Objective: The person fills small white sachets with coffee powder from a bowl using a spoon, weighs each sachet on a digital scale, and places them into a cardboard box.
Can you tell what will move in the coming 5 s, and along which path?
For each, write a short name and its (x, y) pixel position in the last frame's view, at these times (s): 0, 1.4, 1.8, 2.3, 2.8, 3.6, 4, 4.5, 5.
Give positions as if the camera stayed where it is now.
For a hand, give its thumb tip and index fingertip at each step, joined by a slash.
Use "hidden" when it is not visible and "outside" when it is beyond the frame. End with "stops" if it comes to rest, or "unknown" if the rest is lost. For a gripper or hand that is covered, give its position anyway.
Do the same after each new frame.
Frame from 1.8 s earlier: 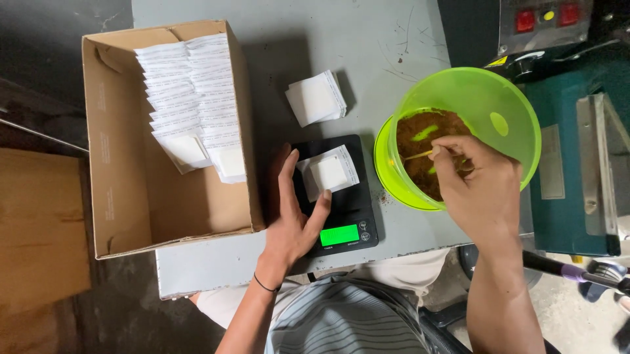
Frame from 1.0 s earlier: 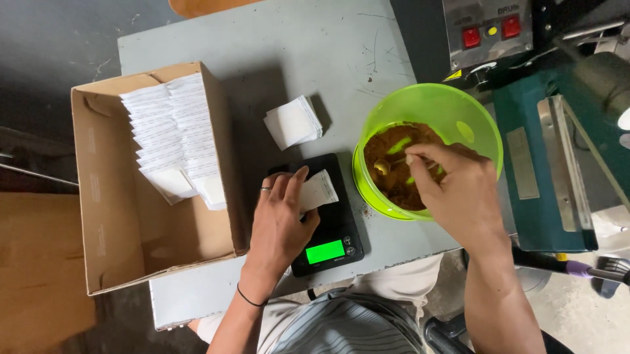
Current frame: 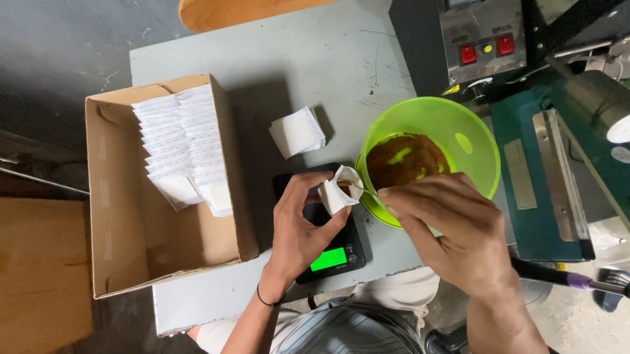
white paper sachet: (340, 191) (310, 198) (310, 198) (320, 196) (317, 195) (308, 193) (303, 195) (297, 203) (191, 233)
small gold spoon: (369, 193) (394, 190) (394, 197) (395, 203) (404, 203) stops
left hand: (345, 208)/(332, 177) (293, 218)/(278, 190) (316, 220)/(295, 182) (320, 213)/(307, 175) (317, 208)/(307, 170) (322, 214)/(272, 175) (301, 207)/(297, 197) (305, 232)/(302, 223) (184, 265)/(175, 261)
right hand: (390, 209)/(385, 197) (405, 192)/(399, 188) (404, 195)/(410, 211) (404, 197)/(401, 192) (414, 184)/(413, 177) (309, 193)/(307, 206) (307, 190)/(302, 184) (300, 194)/(296, 194) (198, 228)/(201, 223)

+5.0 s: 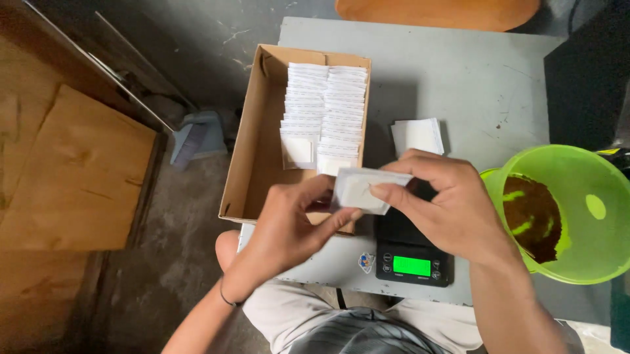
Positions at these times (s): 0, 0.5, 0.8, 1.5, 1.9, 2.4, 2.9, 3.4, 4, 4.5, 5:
white paper sachet: (368, 190) (294, 150) (296, 156) (302, 152) (303, 150) (303, 159) stops
white paper sachet: hidden hidden hidden hidden hidden (419, 134) (428, 135) (432, 135) (457, 125) (472, 149) (460, 184)
left hand: (358, 215)/(343, 209) (253, 163)/(265, 144) (294, 172)/(279, 151) (301, 170)/(277, 148) (299, 170)/(278, 146) (307, 162)/(282, 141) (395, 138)/(397, 130) (397, 148)/(396, 136) (429, 141)/(427, 136) (443, 164)/(442, 177) (452, 187)/(452, 195)
right hand: (377, 188)/(378, 185) (309, 145)/(309, 147) (310, 153)/(308, 159) (327, 158)/(324, 125) (345, 174)/(346, 116) (352, 148)/(363, 124) (418, 143)/(448, 129) (422, 144)/(447, 131) (454, 134)/(462, 142) (447, 181)/(454, 191) (463, 202)/(458, 186)

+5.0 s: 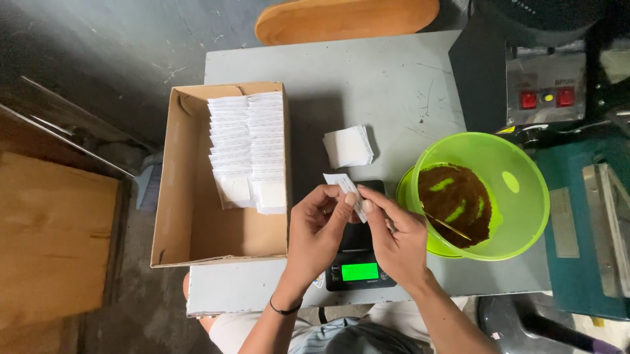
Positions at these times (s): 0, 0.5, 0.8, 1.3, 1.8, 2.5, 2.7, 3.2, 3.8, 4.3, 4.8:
white paper sachet: (345, 194) (355, 203) (356, 205) (350, 195) (355, 198) (362, 214) (368, 224) (379, 226) (394, 221) (412, 221) (441, 230)
small gold spoon: (446, 225) (446, 225) (446, 225) (446, 225) (446, 225) (446, 225) (446, 225) (446, 225) (446, 225) (439, 219) (449, 199)
left hand: (353, 194)/(357, 201) (365, 215)/(363, 210) (364, 213)/(363, 212) (361, 214)/(360, 220) (356, 216)/(351, 220) (353, 247)/(348, 182) (359, 228)/(367, 198) (383, 239)/(380, 195) (389, 241)/(382, 206) (399, 240)/(400, 204) (424, 246)/(429, 213)
right hand: (370, 205)/(361, 191) (378, 217)/(369, 202) (378, 220)/(370, 202) (368, 216)/(367, 201) (366, 219)/(365, 213) (374, 234)/(374, 232) (377, 235)/(384, 243) (385, 236)/(397, 250) (386, 247)/(392, 235) (467, 220)/(462, 232) (468, 201)/(467, 203)

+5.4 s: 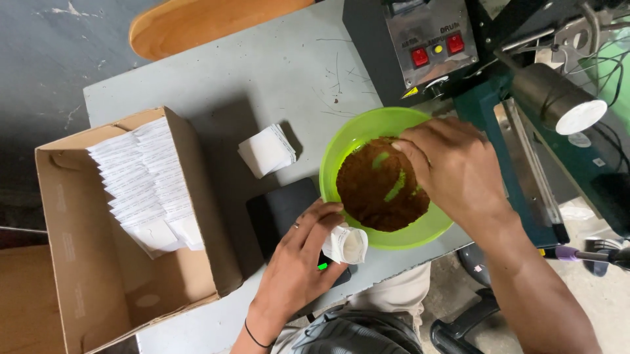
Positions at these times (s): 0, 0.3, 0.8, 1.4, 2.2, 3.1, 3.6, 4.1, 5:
white paper sachet: (345, 244) (354, 249) (348, 254) (352, 255) (348, 241) (321, 228) (324, 211) (329, 199) (317, 200)
small gold spoon: hidden hidden hidden hidden hidden (397, 174) (393, 161) (399, 143) (392, 148)
left hand: (347, 251)/(344, 218) (349, 257)/(351, 220) (351, 264)/(344, 227) (352, 271)/(350, 234) (356, 255)/(347, 218) (332, 243)/(314, 203) (342, 226)/(320, 191) (340, 213)/(316, 176) (334, 214)/(311, 183)
right hand: (401, 139)/(406, 142) (391, 148)/(393, 146) (419, 138)/(421, 132) (404, 145)/(410, 155) (421, 132)/(422, 121) (405, 159)/(416, 169) (401, 145)/(412, 167) (427, 109)/(425, 140) (430, 125)/(429, 135)

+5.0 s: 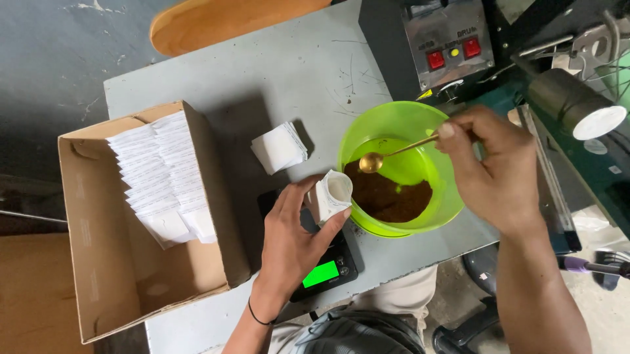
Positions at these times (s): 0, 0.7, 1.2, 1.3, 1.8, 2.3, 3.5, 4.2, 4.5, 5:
white paper sachet: (330, 197) (333, 196) (340, 194) (338, 194) (334, 201) (322, 208) (340, 198) (319, 213) (307, 226) (297, 220)
small gold spoon: (406, 148) (403, 154) (386, 153) (366, 169) (367, 195) (378, 169) (401, 151) (362, 192) (384, 161) (383, 168)
left hand: (346, 211)/(324, 180) (348, 213)/(319, 179) (356, 208)/(326, 177) (355, 207)/(328, 176) (351, 216)/(326, 186) (336, 222)/(317, 195) (354, 211)/(328, 179) (337, 224)/(314, 195) (327, 230)/(302, 210) (309, 232)/(288, 205)
right hand: (446, 127)/(443, 136) (422, 127)/(424, 152) (407, 125)/(429, 157) (382, 150)/(392, 158) (398, 208)/(392, 192) (383, 162)/(383, 159) (432, 117)/(426, 123) (404, 201)/(401, 186) (422, 152)/(421, 145) (407, 158)/(408, 152)

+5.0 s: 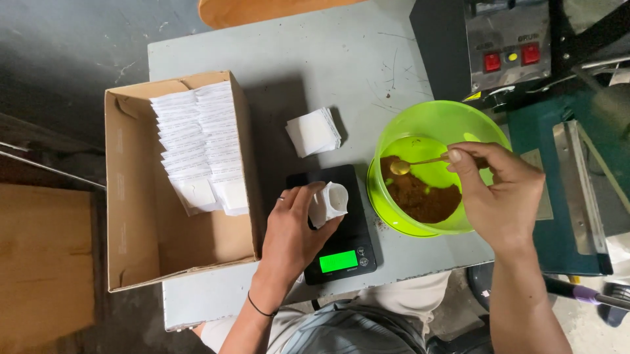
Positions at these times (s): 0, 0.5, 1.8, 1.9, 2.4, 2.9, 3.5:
white paper sachet: (329, 204) (335, 204) (338, 203) (341, 203) (340, 196) (361, 201) (363, 200)
small gold spoon: (427, 162) (415, 176) (424, 171) (432, 167) (450, 157) (403, 200) (396, 186)
left hand: (339, 217)/(322, 187) (343, 222)/(318, 179) (336, 226)/(322, 176) (333, 226)/(325, 174) (332, 216)/(328, 177) (359, 216)/(352, 184) (359, 215)/(351, 178)
right hand: (455, 155)/(456, 148) (432, 172)/(435, 163) (444, 166)/(447, 161) (456, 161)/(457, 156) (479, 154)/(483, 145) (413, 209)/(419, 201) (424, 171)/(424, 166)

